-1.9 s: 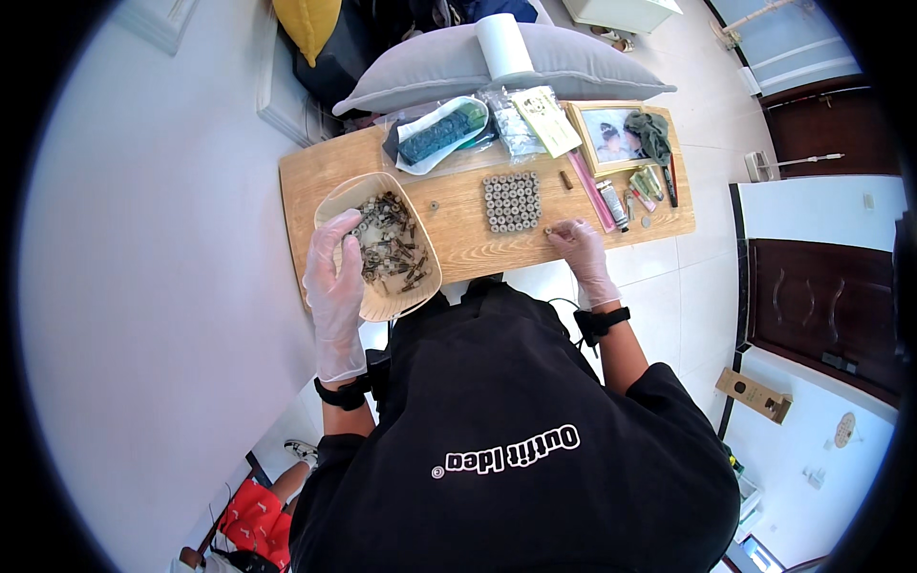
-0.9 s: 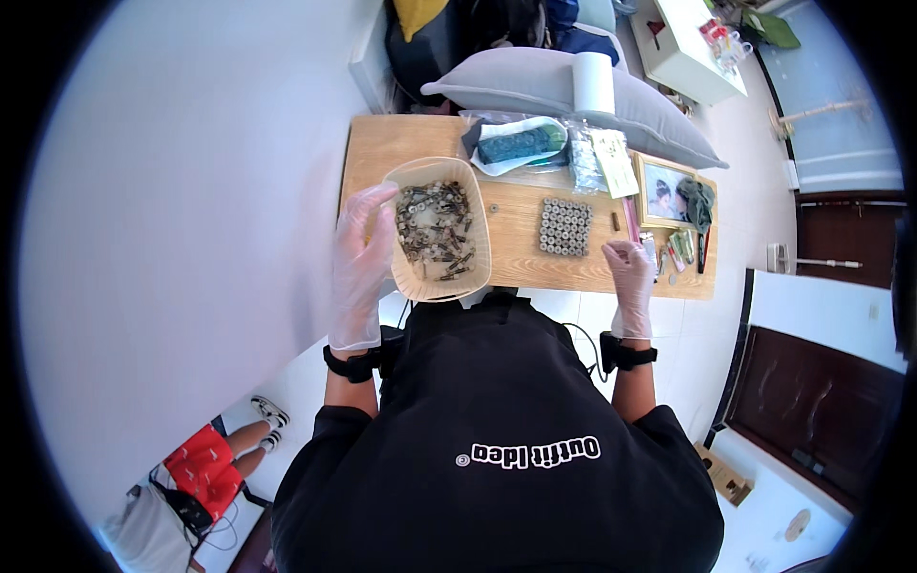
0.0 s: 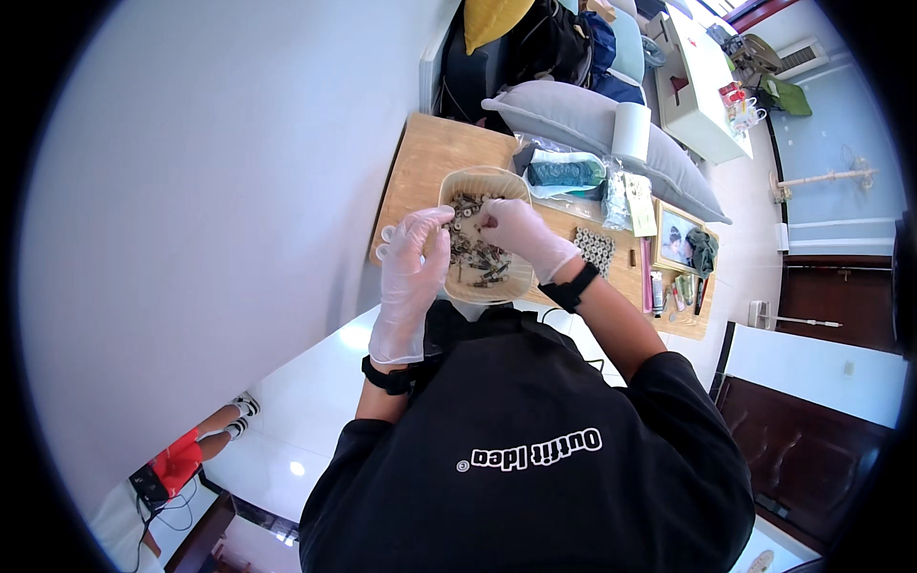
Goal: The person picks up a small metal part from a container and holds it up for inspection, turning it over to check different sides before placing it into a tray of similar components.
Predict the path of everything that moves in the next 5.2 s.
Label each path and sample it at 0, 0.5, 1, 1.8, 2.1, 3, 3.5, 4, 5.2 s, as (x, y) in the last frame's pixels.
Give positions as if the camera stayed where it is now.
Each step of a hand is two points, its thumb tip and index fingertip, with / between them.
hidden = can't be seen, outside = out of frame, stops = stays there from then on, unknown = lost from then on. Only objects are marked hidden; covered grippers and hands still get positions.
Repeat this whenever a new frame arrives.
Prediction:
small round metal part: (479, 225) (569, 248) (616, 267) (615, 272) (611, 277) (617, 282) (616, 280) (619, 284) (624, 284)
small round metal part: hidden (565, 251) (607, 267) (608, 267) (604, 273) (614, 280) stops
left hand: (448, 235)/(453, 217) (559, 262)/(566, 236) (593, 271)/(610, 253) (602, 277)/(605, 254) (599, 283)/(600, 261) (607, 295)/(613, 268) (606, 293)/(607, 266) (606, 295)/(615, 265) (608, 301)/(613, 271)
right hand: (489, 227)/(488, 220) (567, 257)/(563, 230) (617, 279)/(620, 250) (611, 284)/(623, 258) (606, 289)/(620, 265) (609, 295)/(622, 268) (608, 293)/(625, 262) (610, 297)/(629, 272) (615, 302)/(636, 267)

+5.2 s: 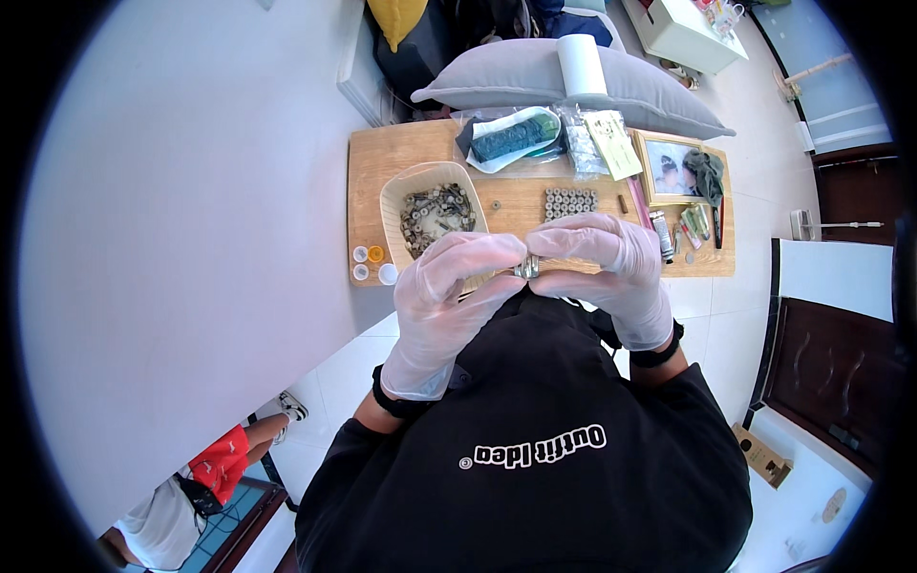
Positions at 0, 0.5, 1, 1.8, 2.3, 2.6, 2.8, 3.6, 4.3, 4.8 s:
small round metal part: (532, 266) (528, 269) (530, 271) (527, 272) (531, 269) (532, 265) (533, 262) (605, 231) (606, 209) (598, 194)
small round metal part: (521, 269) (518, 271) (520, 272) (508, 264) (517, 265) (520, 261) (516, 255) (530, 244) (536, 254) (523, 249)
left hand: (523, 288)/(511, 256) (516, 289)/(505, 261) (517, 287)/(505, 262) (507, 281)/(492, 256) (517, 283)/(505, 255) (518, 277)/(509, 249) (515, 271)/(507, 245) (523, 256)/(520, 236) (529, 263)/(526, 245) (519, 260)/(517, 241)
right hand: (532, 287)/(536, 243) (528, 280)/(531, 249) (528, 287)/(532, 251) (534, 285)/(534, 252) (536, 280)/(538, 246) (535, 280)/(537, 245) (541, 274)/(541, 243) (607, 235)/(610, 225) (609, 209)/(612, 204) (606, 195)/(604, 191)

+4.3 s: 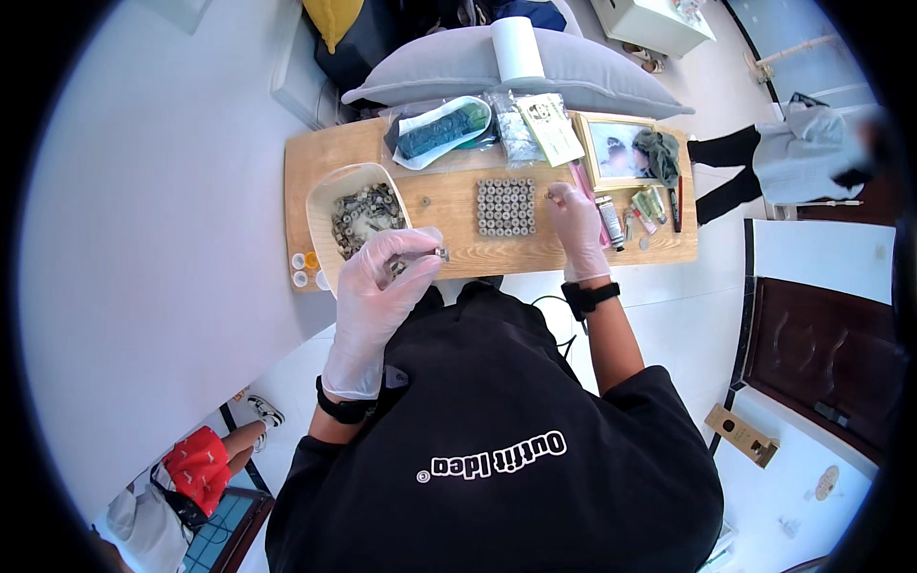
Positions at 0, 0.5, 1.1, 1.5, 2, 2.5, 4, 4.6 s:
small round metal part: (547, 198) (538, 183) (538, 182) (538, 182) (538, 182) hidden hidden hidden
small round metal part: (441, 254) (431, 249) (475, 240) (485, 249) (545, 191) (541, 189) hidden (539, 188)
small round metal part: hidden hidden hidden hidden hidden hidden (370, 223) (572, 213)
left hand: (435, 264)/(430, 246) (427, 261)/(423, 241) (470, 244)/(466, 235) (471, 253)/(479, 249) (428, 247)/(439, 240) (401, 246)/(413, 236) (284, 276)/(292, 268) (322, 248)/(332, 240)
right hand: (552, 198)/(555, 192) (548, 183)/(546, 179) (481, 266)/(487, 250) (495, 257)/(503, 242) (550, 194)/(552, 176) (548, 193)/(550, 177) (384, 233)/(378, 223) (571, 214)/(578, 204)

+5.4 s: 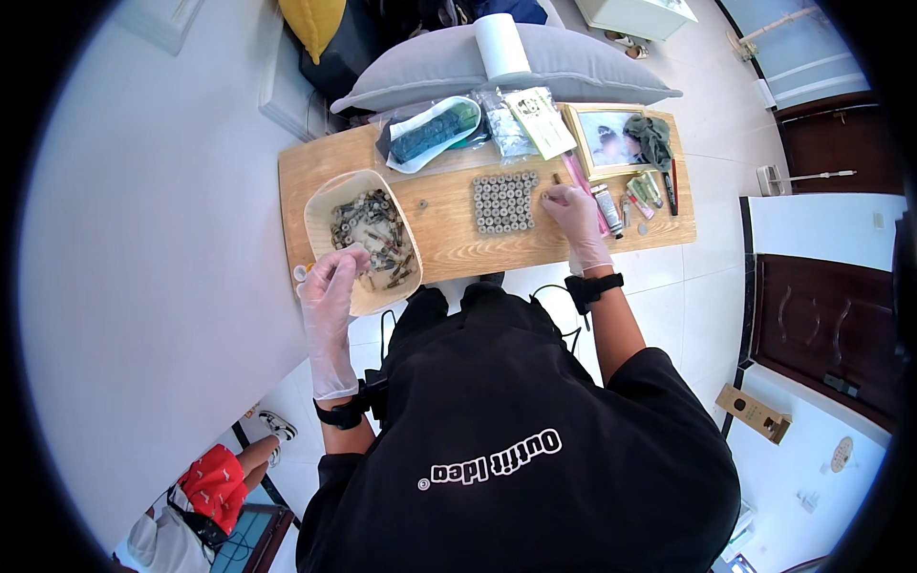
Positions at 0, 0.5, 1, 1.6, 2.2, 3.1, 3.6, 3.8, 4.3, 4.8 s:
small round metal part: hidden hidden hidden hidden (378, 237) (525, 193) (548, 211) (545, 211) (547, 212) (548, 203)
right hand: (544, 201)/(550, 190) (538, 198)/(546, 188) (540, 198)/(546, 191) (539, 194)/(541, 185) (396, 238)/(398, 235) (530, 195)/(527, 175) (548, 214)/(550, 206) (548, 217)/(552, 210) (549, 222)/(552, 209) (551, 200)/(557, 193)

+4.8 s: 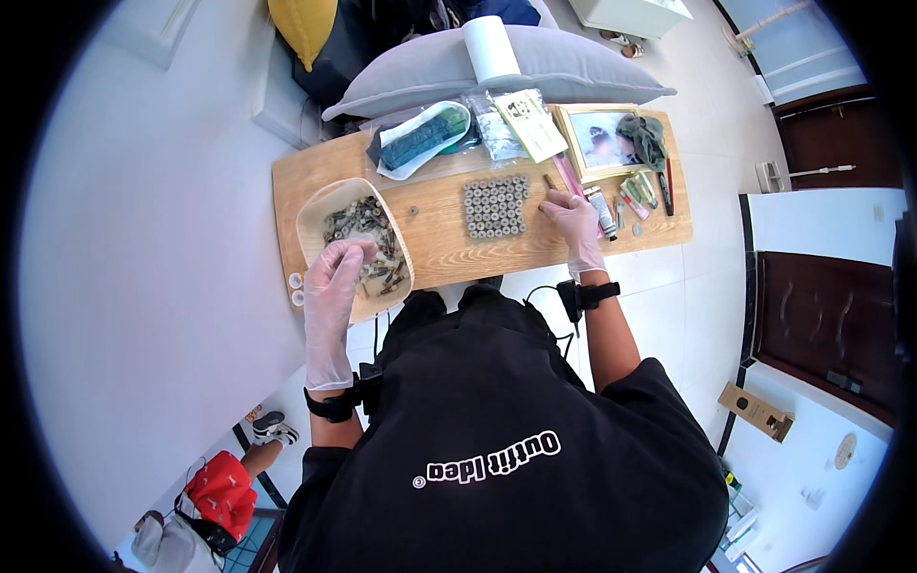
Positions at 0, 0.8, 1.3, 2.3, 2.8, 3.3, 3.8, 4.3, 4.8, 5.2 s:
small round metal part: hidden hidden (377, 228) (333, 246) (312, 255) (332, 263) (358, 278) (362, 293) stops
small round metal part: hidden hidden hidden hidden (360, 232) (338, 258) (371, 273) (375, 292) (377, 290) (378, 299)
left hand: (356, 249)/(368, 245) (330, 264)/(341, 255) (304, 278)/(316, 271) (302, 237)/(308, 225) (305, 266)/(312, 256) (331, 270)/(329, 251) (362, 294)/(348, 270) (369, 310)/(347, 283) stops
right hand: (544, 203)/(550, 196) (548, 192)/(550, 184) (387, 231)/(381, 222) (380, 225)/(377, 216) (377, 248)/(377, 238) (339, 272)/(332, 249) (380, 290)/(368, 253) (385, 297)/(364, 278) (384, 305)/(368, 275) (384, 309)/(371, 284)

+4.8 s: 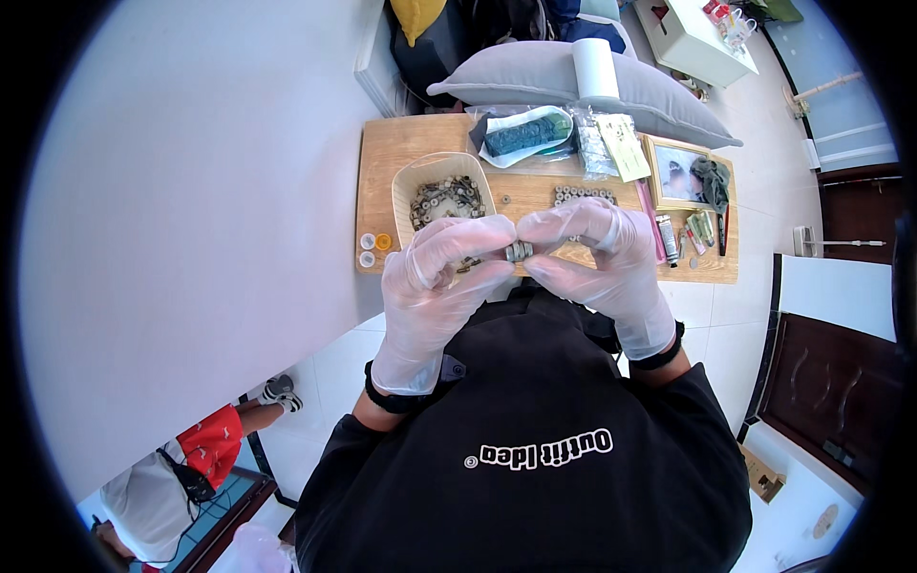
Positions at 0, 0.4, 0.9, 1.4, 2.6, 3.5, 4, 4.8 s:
small round metal part: (513, 252) (511, 254) (474, 241) (499, 243) (565, 242) (609, 239) (602, 236) (603, 232)
small round metal part: (524, 249) (526, 257) (646, 191) (608, 233) hidden (606, 225) stops
left hand: (514, 271)/(501, 236) (512, 271)/(500, 238) (481, 257)/(472, 229) (503, 252)/(498, 228) (565, 255)/(561, 228) (534, 238)/(531, 214) (516, 234)/(514, 210) (367, 221)/(368, 207)
right hand: (526, 265)/(528, 230) (527, 268)/(533, 238) (645, 202)/(646, 183) (607, 235)/(613, 232) (588, 263)/(592, 248) (607, 247)/(611, 233) (605, 243)/(610, 235) (614, 213)/(620, 199)

